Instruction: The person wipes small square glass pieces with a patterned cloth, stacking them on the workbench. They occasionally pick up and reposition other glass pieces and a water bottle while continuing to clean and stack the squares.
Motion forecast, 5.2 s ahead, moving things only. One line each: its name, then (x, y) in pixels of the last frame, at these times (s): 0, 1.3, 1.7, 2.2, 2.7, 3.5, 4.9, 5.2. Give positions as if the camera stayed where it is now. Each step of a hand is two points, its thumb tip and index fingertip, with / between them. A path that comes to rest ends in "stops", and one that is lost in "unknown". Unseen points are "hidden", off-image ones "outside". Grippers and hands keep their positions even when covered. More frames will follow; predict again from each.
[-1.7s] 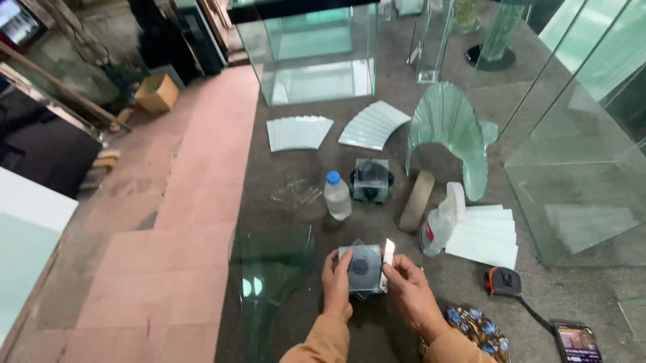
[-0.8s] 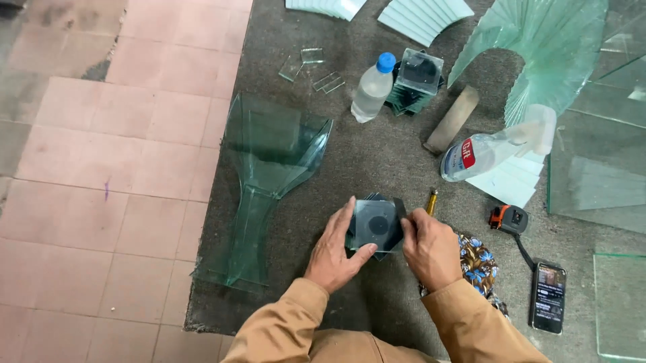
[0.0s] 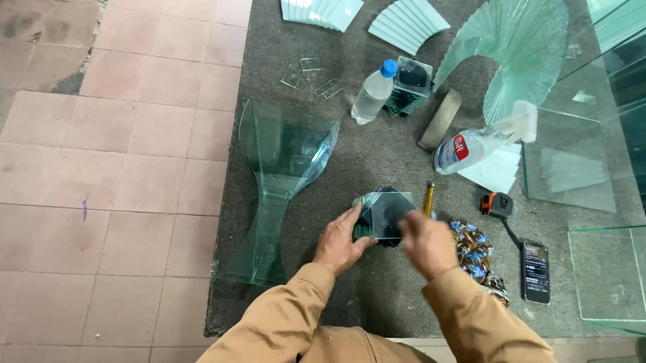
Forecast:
twisted stack of glass squares: (384, 216) (385, 215) (383, 215) (389, 216) (386, 213) (393, 228) (393, 271) (399, 273)
thin metal blade: hidden hidden hidden (417, 205) (419, 214) (424, 228) (416, 248) (427, 243)
left hand: (372, 241)/(360, 203) (374, 241)/(360, 205) (372, 241)/(359, 206) (376, 241)/(360, 206) (375, 241)/(354, 209) (401, 234)/(362, 202) (395, 302)/(365, 258) (400, 304)/(377, 256)
right hand: (397, 226)/(401, 233) (394, 219)/(398, 225) (392, 224)/(397, 232) (421, 212)/(420, 215) (411, 221)/(408, 231) (423, 223)/(421, 234) (418, 259)/(424, 263) (428, 256)/(430, 254)

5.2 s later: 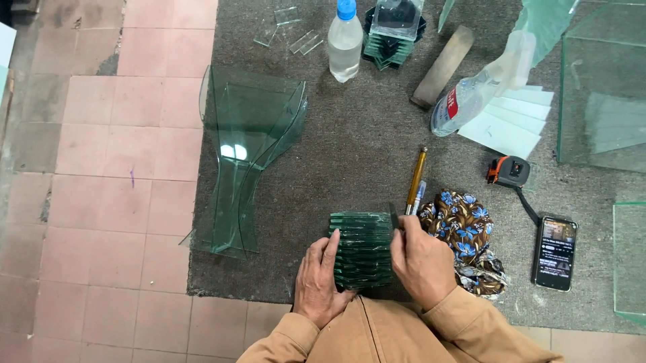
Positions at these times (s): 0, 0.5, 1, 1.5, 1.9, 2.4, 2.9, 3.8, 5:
thin metal blade: (394, 219) (391, 233) (393, 234) (398, 232) (401, 231) (406, 229) hidden hidden (493, 237)
brown and blue floral cloth: (462, 239) (462, 239) (462, 239) (462, 239) (462, 239) (462, 239) (462, 239) (462, 239) (392, 226)
left hand: (362, 282)/(336, 232) (371, 283)/(340, 218) (370, 283)/(342, 217) (368, 282)/(342, 218) (368, 281)/(341, 218) (369, 283)/(339, 218) (370, 285)/(339, 218) (361, 287)/(339, 218) (361, 288)/(342, 212)
right hand: (393, 234)/(396, 231) (387, 250)/(393, 246) (392, 251)/(396, 248) (392, 247)/(396, 250) (396, 249)/(400, 249) (401, 242)/(401, 241) (413, 253)/(414, 256) (453, 267)/(453, 265) (390, 229)/(388, 212)

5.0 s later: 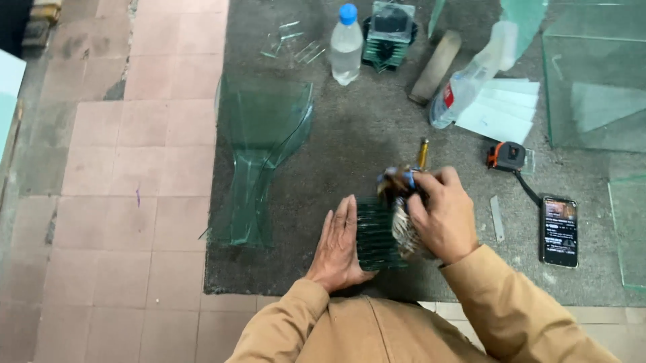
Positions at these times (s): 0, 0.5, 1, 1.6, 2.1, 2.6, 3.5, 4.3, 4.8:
twisted stack of glass squares: (378, 234) (357, 255) (364, 243) (372, 229) (379, 234) (377, 233) (382, 234) (378, 188) (380, 177)
brown and blue floral cloth: (403, 205) (375, 248) (366, 208) (406, 206) (405, 267) (409, 241) (419, 271) (421, 192) (431, 171)
left hand: (376, 270)/(354, 196) (378, 265)/(360, 209) (354, 236)/(350, 209) (381, 265)/(353, 197) (376, 271)/(365, 197) (372, 274)/(365, 196) (374, 274)/(366, 193) (392, 191)/(373, 157) (366, 148)/(361, 153)
right hand: (400, 208)/(397, 194) (382, 281)/(384, 274) (363, 238)/(370, 239) (418, 211)/(417, 203) (405, 283)/(406, 275) (400, 271)/(399, 257) (414, 292)/(413, 274) (416, 204)/(420, 190) (435, 166)/(440, 161)

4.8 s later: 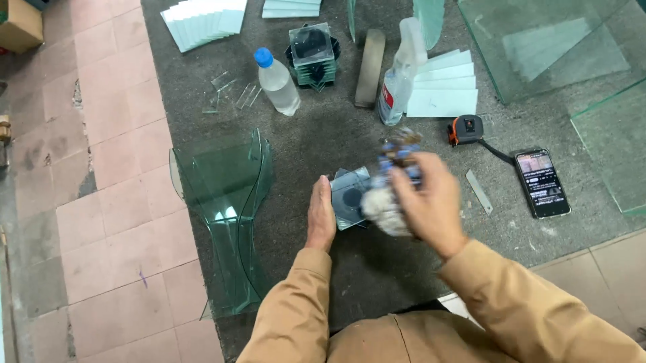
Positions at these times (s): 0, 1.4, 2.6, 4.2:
twisted stack of glass squares: (351, 199) (355, 198) (302, 229) (305, 226)
brown and blue floral cloth: (392, 185) (434, 199) (471, 204) (471, 204)
curved glass sheet: (217, 217) (217, 217) (217, 217) (208, 180)
left hand: (327, 177)/(327, 177) (319, 191)/(316, 186) (274, 234)/(272, 239) (268, 258)/(207, 275)
right hand: (396, 175)/(400, 167) (431, 199)/(443, 174) (302, 222)/(309, 197) (347, 265)/(318, 214)

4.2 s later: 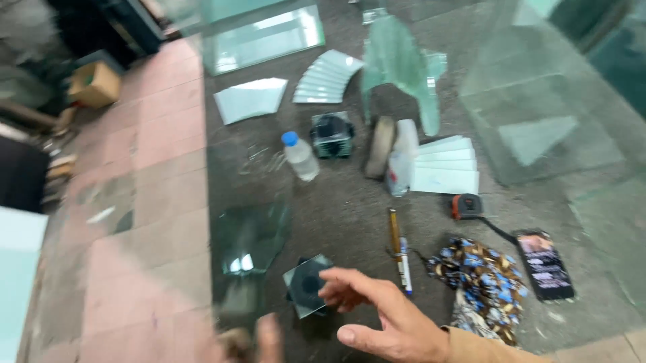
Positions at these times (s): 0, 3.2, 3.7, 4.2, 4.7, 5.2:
twisted stack of glass squares: (311, 286) hidden hidden (313, 265) (299, 292) (292, 308)
twisted stack of glass squares: (331, 135) (331, 135) (328, 135) (336, 142) (348, 233) (372, 302)
curved glass sheet: (237, 237) (286, 106) (282, 111) stops
left hand: (278, 312)/(224, 323) (270, 124)/(259, 113) unknown

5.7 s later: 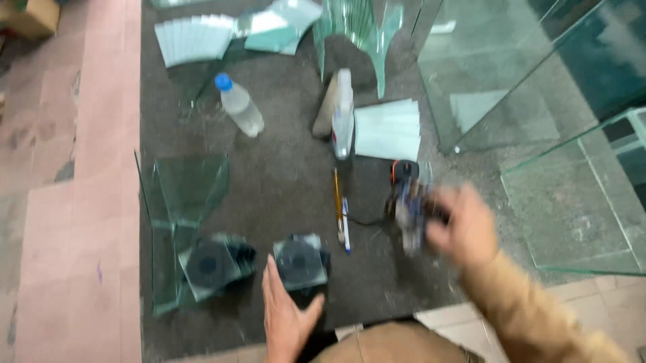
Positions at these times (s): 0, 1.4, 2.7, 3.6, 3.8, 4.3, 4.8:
twisted stack of glass squares: (301, 263) (327, 272) (317, 277) (317, 280) (313, 280) (312, 282) (323, 277)
thin metal blade: hidden (354, 263) hidden hidden (313, 250) (308, 260) hidden
brown and blue floral cloth: (416, 212) (400, 97) stops
left hand: (322, 299)/(269, 258) (314, 289)/(299, 275) (317, 301)/(299, 260) (316, 301)/(300, 261) (316, 302)/(300, 261) (315, 304)/(301, 263) (321, 306)/(301, 265)
right hand: (429, 229)/(426, 196) (363, 276)/(360, 279) (318, 264)/(326, 269) (320, 263)/(327, 266) (319, 262)/(328, 265) (317, 264)/(325, 270) (324, 264)/(330, 266)

